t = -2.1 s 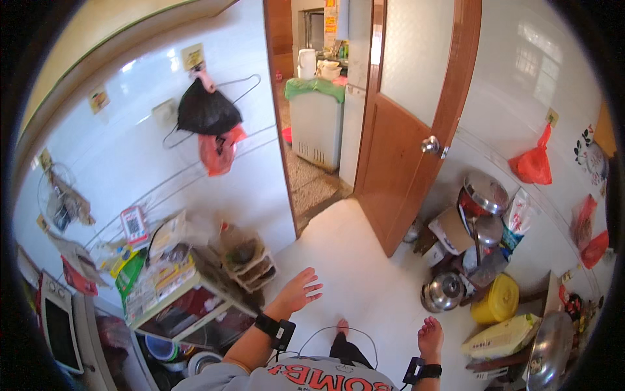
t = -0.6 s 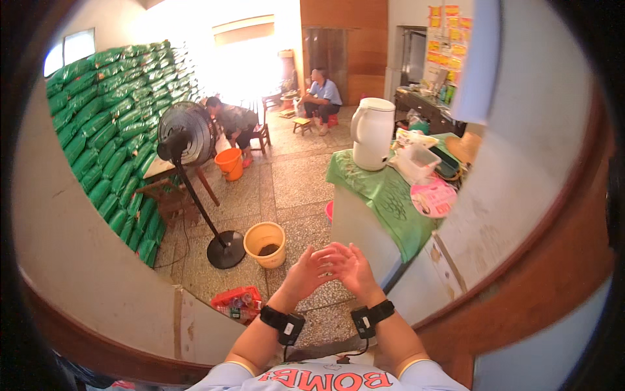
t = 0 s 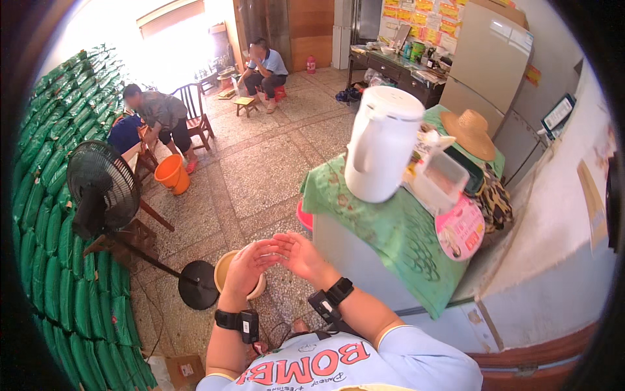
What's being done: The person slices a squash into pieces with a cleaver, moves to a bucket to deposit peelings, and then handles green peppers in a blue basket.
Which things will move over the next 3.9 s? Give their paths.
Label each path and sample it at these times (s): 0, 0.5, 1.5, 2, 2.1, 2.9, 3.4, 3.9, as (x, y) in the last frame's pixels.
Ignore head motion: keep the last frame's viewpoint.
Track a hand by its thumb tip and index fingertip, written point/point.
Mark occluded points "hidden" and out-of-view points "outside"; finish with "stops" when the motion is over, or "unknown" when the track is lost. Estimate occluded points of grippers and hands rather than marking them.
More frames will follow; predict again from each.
pink plastic basin: (304, 215) (304, 215) (304, 215) (304, 215) (304, 215) (322, 205) (320, 174) (321, 182)
left hand: (253, 245)/(270, 244) (230, 155)/(237, 152) (278, 127)/(286, 132) (306, 173)/(308, 178) (307, 184)/(308, 189) (302, 189)/(299, 196) (311, 179)/(312, 183) (310, 188)/(311, 194)
right hand: (290, 232)/(278, 237) (240, 151)/(233, 153) (291, 139)/(286, 140) (325, 206)/(321, 207) (326, 217)/(323, 219) (318, 219)/(318, 223) (309, 215)/(307, 219) (312, 217)/(313, 222)

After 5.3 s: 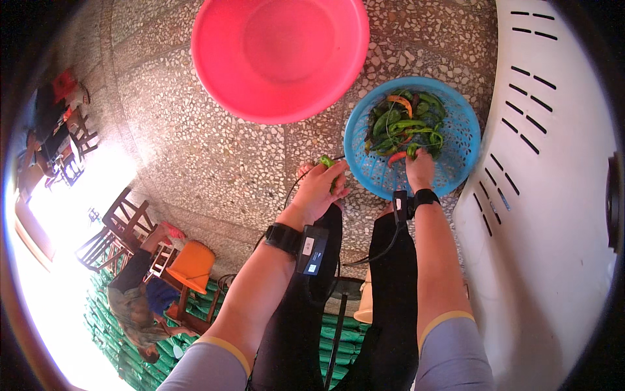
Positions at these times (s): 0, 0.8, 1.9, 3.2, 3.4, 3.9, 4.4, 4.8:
bunch of green peppers: (326, 163) (375, 181) (346, 178) (407, 350) outside outside outside outside
left hand: (342, 161)/(346, 170) (381, 202)/(387, 184) (346, 197)/(349, 180) outside outside unknown
right hand: (410, 156)/(417, 151) (394, 201)/(384, 186) (418, 151)/(425, 147) unknown

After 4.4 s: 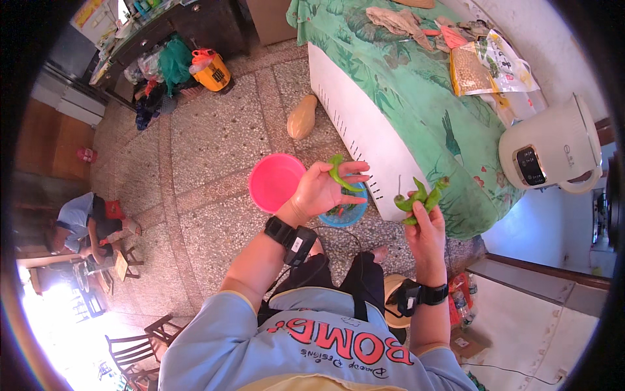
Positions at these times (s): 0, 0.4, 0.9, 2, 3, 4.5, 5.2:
bunch of green peppers: (419, 199) (445, 210) (486, 237) (515, 283) (568, 251) (588, 231) (570, 283)
left hand: (332, 163)/(364, 165) (381, 158)/(406, 167) (412, 197)/(399, 203) (524, 282)/(521, 285) (570, 248)/(570, 255) (589, 233)/(588, 236) (571, 287)/(570, 286)
right hand: (418, 202)/(413, 194) (446, 214)/(438, 207) (486, 242)/(477, 233) (517, 292)/(509, 290) (564, 267)/(562, 267) (578, 258)/(577, 257) (565, 281)/(563, 278)

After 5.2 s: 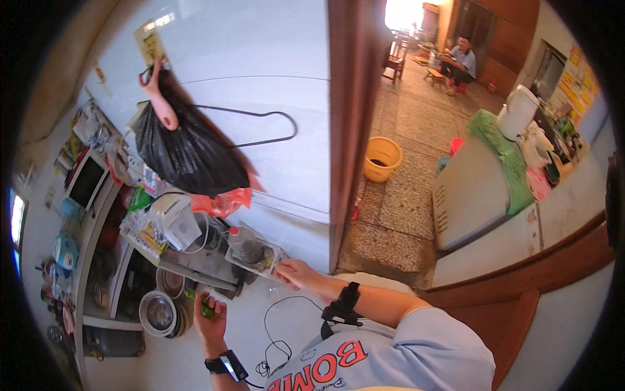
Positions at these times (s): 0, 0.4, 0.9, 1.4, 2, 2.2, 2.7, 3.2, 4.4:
bunch of green peppers: (205, 306) (276, 284) (403, 195) (444, 140) (434, 96) (429, 85) (436, 68) (428, 58) (390, 50)
small green pepper stem: hidden hidden (425, 176) (462, 146) (447, 96) (441, 81) (445, 69) (438, 61) hidden
left hand: (193, 300)/(202, 299) (270, 267)/(280, 270) (406, 194)/(411, 202) (448, 137)/(452, 144) (435, 92)/(439, 97) (432, 84)/(436, 88) (437, 67)/(440, 70) (430, 57)/(433, 59) (388, 49)/(389, 50)
right hand: (270, 269)/(272, 278) (366, 244)/(366, 256) (425, 181)/(421, 186) (462, 149)/(458, 153) (448, 96)/(445, 98) (443, 84)/(440, 85) (446, 70)/(443, 71) (440, 62)/(438, 64) (386, 68)/(387, 71)

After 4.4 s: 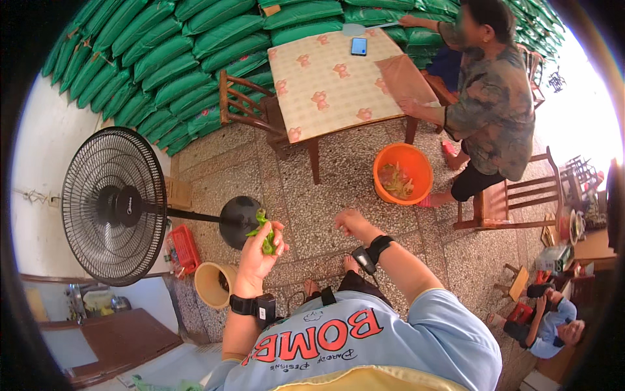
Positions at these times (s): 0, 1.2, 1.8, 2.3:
bunch of green peppers: (265, 233) (360, 204) (342, 224) (298, 358)
orange plastic bucket: (402, 175) (396, 182) (374, 179) (308, 254)
left hand: (267, 223)/(280, 227) (360, 198)/(367, 204) (340, 215)/(350, 217) (289, 352)/(299, 345)
right hand: (341, 213)/(339, 219) (413, 215)/(409, 221) (399, 201)/(395, 204) (333, 258)/(336, 260)

